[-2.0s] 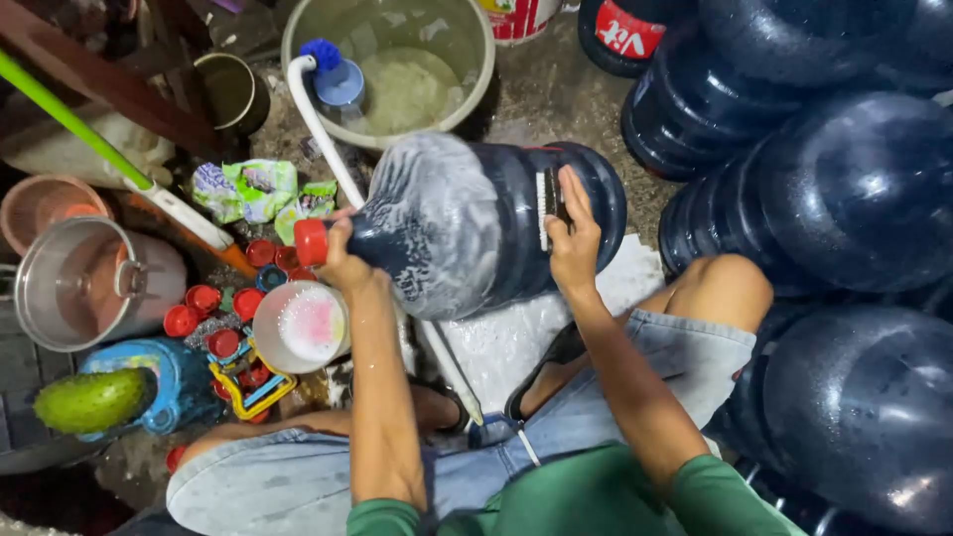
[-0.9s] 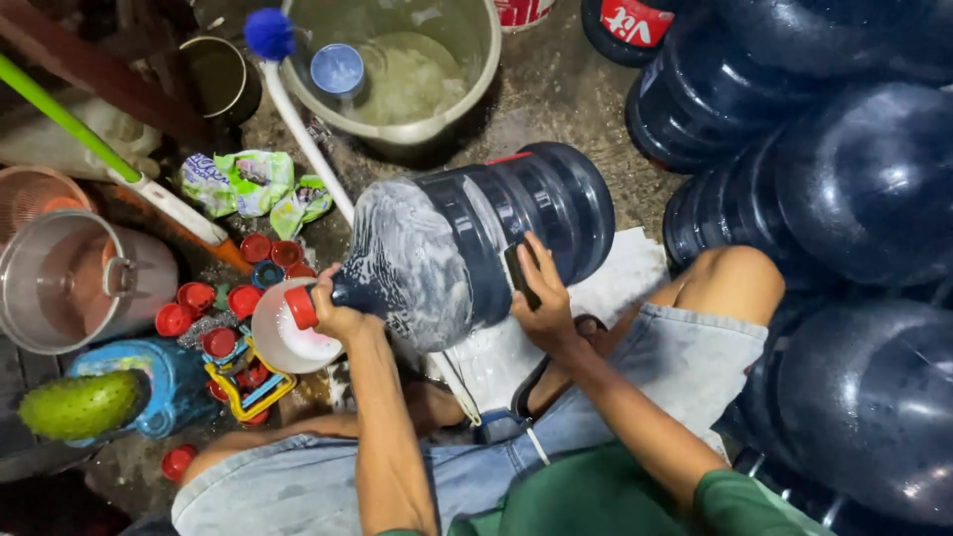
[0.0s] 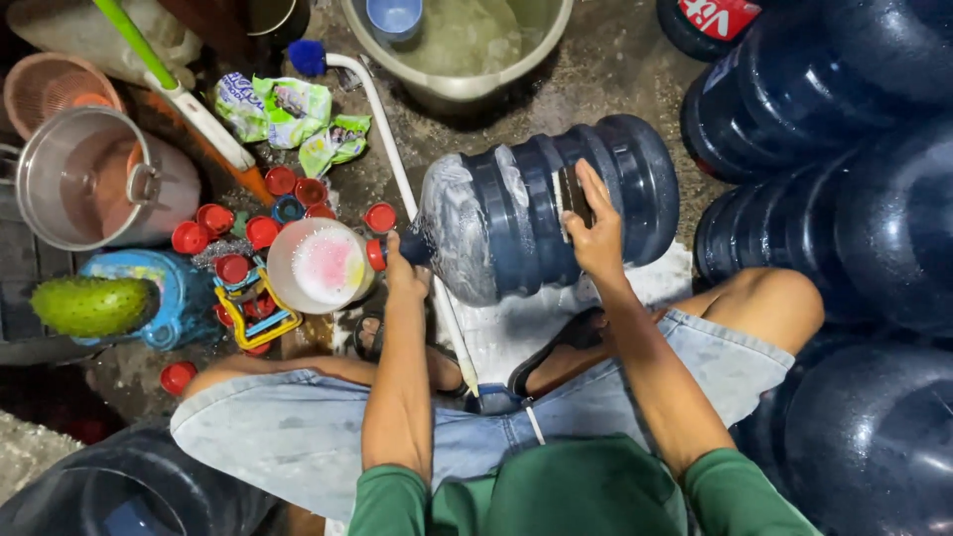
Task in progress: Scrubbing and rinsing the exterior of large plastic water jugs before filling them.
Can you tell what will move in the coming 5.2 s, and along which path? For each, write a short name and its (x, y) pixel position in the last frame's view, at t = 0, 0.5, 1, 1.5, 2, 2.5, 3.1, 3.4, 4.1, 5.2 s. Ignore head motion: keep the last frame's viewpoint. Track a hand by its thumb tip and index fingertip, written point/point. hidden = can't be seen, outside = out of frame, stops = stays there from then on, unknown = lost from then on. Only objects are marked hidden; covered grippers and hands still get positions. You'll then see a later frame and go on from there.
large blue water jug with red cap: (539, 211) (535, 211) (527, 203) (541, 193) stops
small dark scrub brush: (569, 203) (549, 194) (513, 182) (331, 245) (319, 235) (524, 222) (495, 141) (495, 149) (528, 217) hidden
left hand: (392, 227)/(404, 241) (411, 214)/(409, 193) (527, 216)/(512, 155) (353, 249)/(320, 236) (317, 239)/(329, 225) (505, 240)/(539, 219) (490, 159)/(507, 126) (501, 160)/(514, 140) (521, 234)/(548, 218) (560, 159)/(541, 135)
right hand: (565, 216)/(576, 169) (533, 207)/(566, 155) (547, 211)/(553, 162) (547, 228)/(575, 157) (545, 228)/(575, 158) (533, 249)/(574, 158) (526, 240)/(563, 146) (524, 243)/(562, 151) (532, 239)/(562, 153) (526, 248)/(568, 160)

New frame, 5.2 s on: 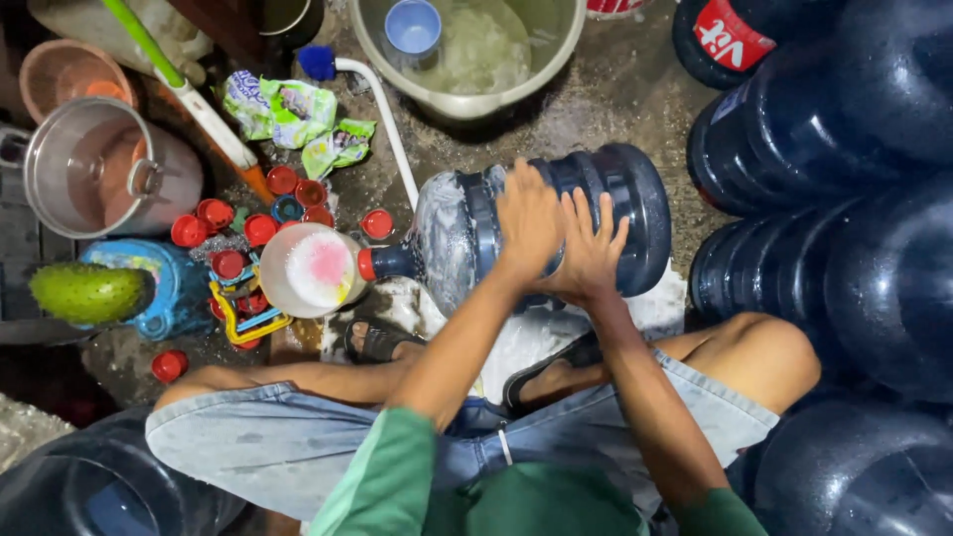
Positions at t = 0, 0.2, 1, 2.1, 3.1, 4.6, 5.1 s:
left hand: (557, 197)/(539, 172) (551, 216)/(531, 184) (576, 254)/(565, 199) (553, 148)/(547, 147) (534, 158)/(511, 142) (494, 172)/(474, 145) (501, 190)/(476, 149)
right hand: (518, 284)/(564, 199) (544, 295)/(565, 209) (567, 268)/(575, 198) (552, 297)/(575, 202) (555, 288)/(570, 193) (550, 291)/(572, 195) (544, 287)/(570, 195)

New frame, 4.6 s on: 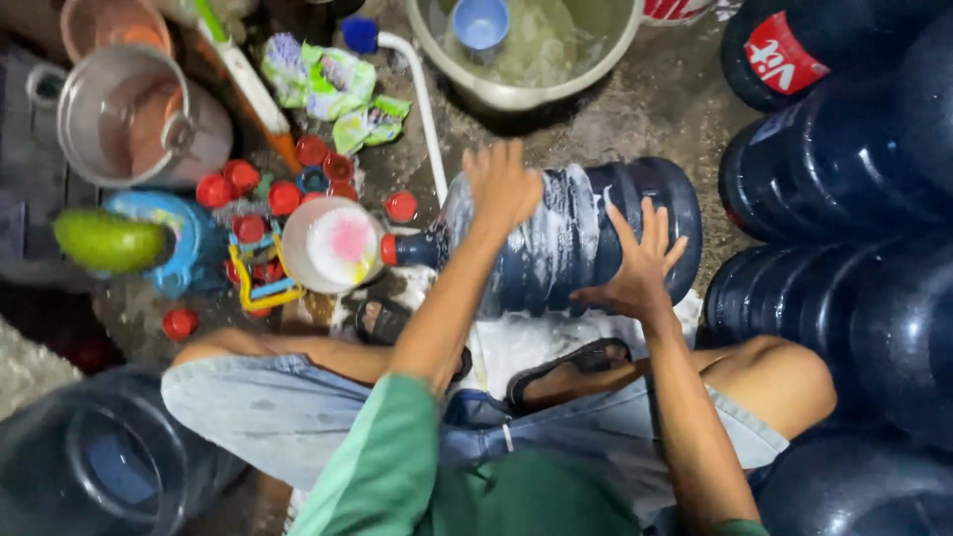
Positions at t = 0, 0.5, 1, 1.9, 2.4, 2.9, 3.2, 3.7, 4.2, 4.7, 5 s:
large blue water jug with red cap: (563, 238) (558, 239) (564, 212) (565, 205) (562, 207) (565, 202) (564, 202) (565, 202) (567, 195) stops
small dark scrub brush: hidden hidden hidden hidden hidden hidden (514, 244) (346, 246) (402, 205) (590, 218) (589, 208)
left hand: (533, 174)/(516, 143) (537, 192)/(518, 147) (539, 170)/(525, 123) (525, 249)/(539, 216) (578, 218)/(586, 178) (561, 270)/(579, 244) (519, 262)/(510, 220) (362, 255)/(336, 242) (403, 220)/(395, 185) (570, 236)/(605, 221) (573, 227)/(603, 210)
right hand: (573, 301)/(610, 207) (568, 296)/(607, 208) (574, 225)/(607, 153) (587, 189)/(603, 164) (600, 189)/(599, 169) (603, 182)/(602, 164) (603, 180)/(604, 163) (602, 178)/(603, 161) (608, 175)/(609, 157) (648, 194)/(704, 181) (649, 189)/(700, 180)

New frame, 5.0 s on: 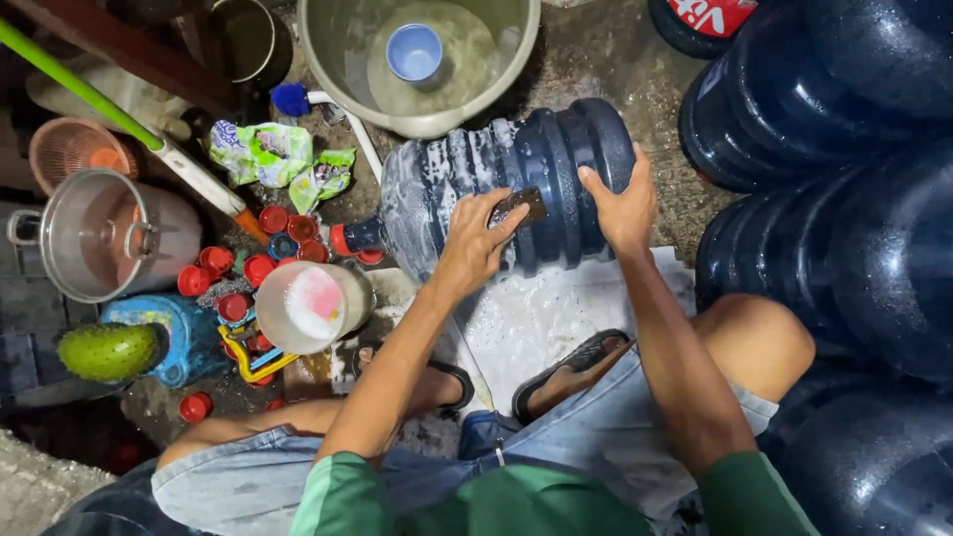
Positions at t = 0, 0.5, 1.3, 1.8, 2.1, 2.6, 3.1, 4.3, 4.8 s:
small dark scrub brush: (517, 208) (506, 134) (505, 126) (506, 121) (528, 279) (498, 292) (483, 290) hidden hidden
left hand: (508, 231)/(531, 207) (509, 149)/(522, 122) (498, 149)/(514, 120) (508, 139)/(514, 113) (518, 286)/(536, 274) (493, 300)/(506, 290) (473, 304)/(485, 291) (474, 217)/(446, 184) (508, 170)/(481, 135)

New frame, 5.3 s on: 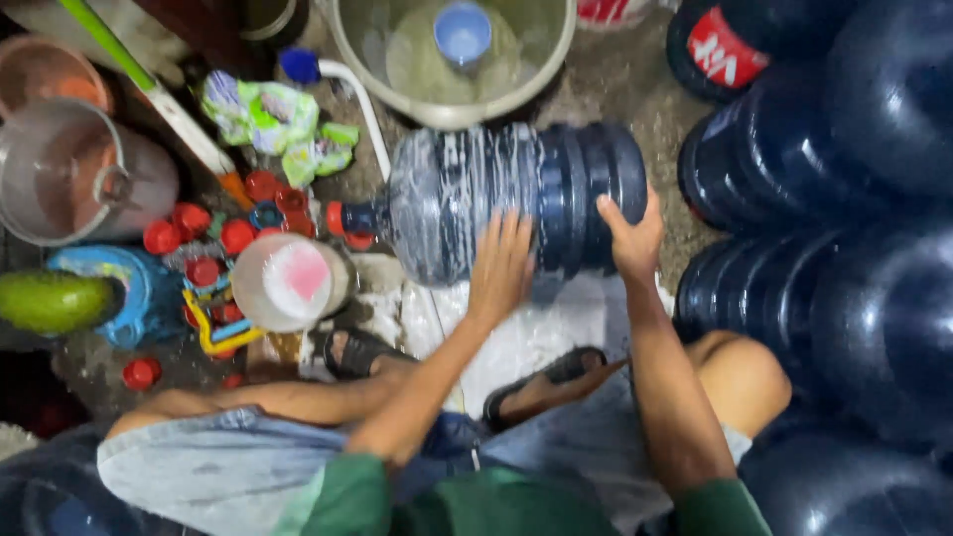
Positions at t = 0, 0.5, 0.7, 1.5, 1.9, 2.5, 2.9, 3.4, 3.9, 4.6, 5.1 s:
small dark scrub brush: hidden hidden hidden hidden (508, 268) (346, 165) (336, 182) (306, 271) (318, 259) (337, 241) (473, 164)
left hand: (529, 251)/(531, 217) (565, 260)/(578, 230) (578, 132)/(556, 103) (583, 199)/(581, 160) (500, 275)/(512, 272) (364, 191)/(337, 173) (351, 202)/(346, 182) (310, 292)/(304, 300) (323, 278)/(322, 278) (315, 251)/(317, 227) (484, 188)/(471, 156)
right hand: (597, 194)/(638, 176) (601, 194)/(643, 179) (613, 206)/(643, 181) (602, 192)/(643, 173) (606, 192)/(642, 177) (619, 207)/(633, 209) (615, 177)/(638, 189) (594, 204)/(641, 180) stops

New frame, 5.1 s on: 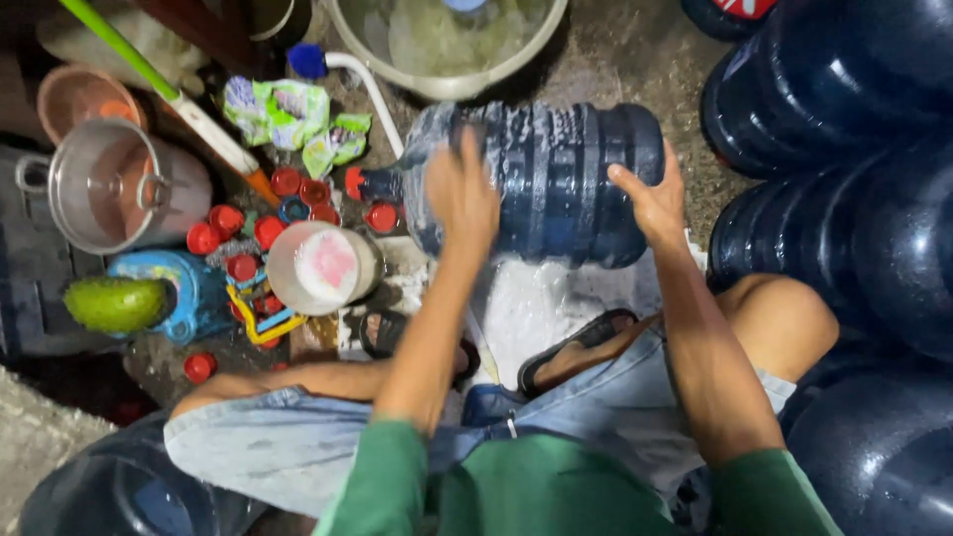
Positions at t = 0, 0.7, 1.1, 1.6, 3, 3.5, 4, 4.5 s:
small dark scrub brush: (468, 138) (471, 147) (510, 111) (515, 200) (544, 260) (554, 162) (554, 264) (493, 186)
left hand: (482, 161)/(465, 130) (482, 178)/(468, 151) (533, 129)/(511, 98) (537, 216)/(520, 191) (525, 284)/(542, 259) (580, 189)/(562, 155) (567, 292)/(552, 264) (500, 203)/(484, 173)

